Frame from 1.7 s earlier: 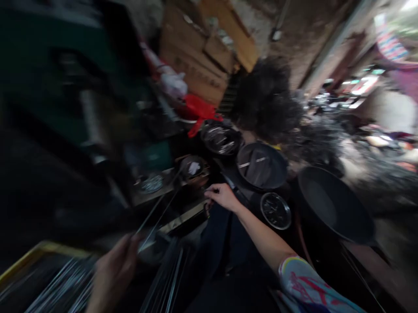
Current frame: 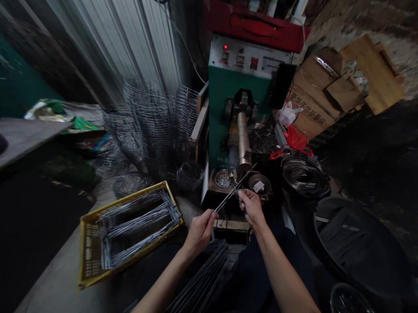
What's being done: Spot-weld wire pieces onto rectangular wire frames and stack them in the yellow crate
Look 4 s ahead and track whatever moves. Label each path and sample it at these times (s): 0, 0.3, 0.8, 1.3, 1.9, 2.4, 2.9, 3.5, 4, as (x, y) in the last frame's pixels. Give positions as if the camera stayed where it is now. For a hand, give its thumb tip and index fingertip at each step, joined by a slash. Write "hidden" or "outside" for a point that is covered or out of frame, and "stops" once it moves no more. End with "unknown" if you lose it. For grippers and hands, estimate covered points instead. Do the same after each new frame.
rectangular wire frame: (233, 191) (232, 191) (230, 195) (228, 195) (238, 182) (230, 190) (229, 188) (235, 188) (201, 220)
short wire piece: (238, 192) (238, 191) (237, 190) (238, 188) (241, 184) (239, 183) (237, 182) (242, 183) hidden
left hand: (216, 214)/(219, 220) (216, 215)/(218, 221) (217, 212)/(220, 218) (217, 210)/(219, 217) (224, 204)/(226, 210) (225, 204)/(226, 212) (224, 201)/(225, 210) (224, 201)/(227, 206) (205, 239)/(204, 237)
right hand: (239, 191)/(241, 197) (238, 191)/(241, 197) (238, 189)/(241, 195) (238, 188)/(239, 192) (245, 183)/(248, 189) (243, 182)/(247, 187) (242, 181)/(246, 186) (260, 210)/(261, 218) (282, 244)/(281, 239)

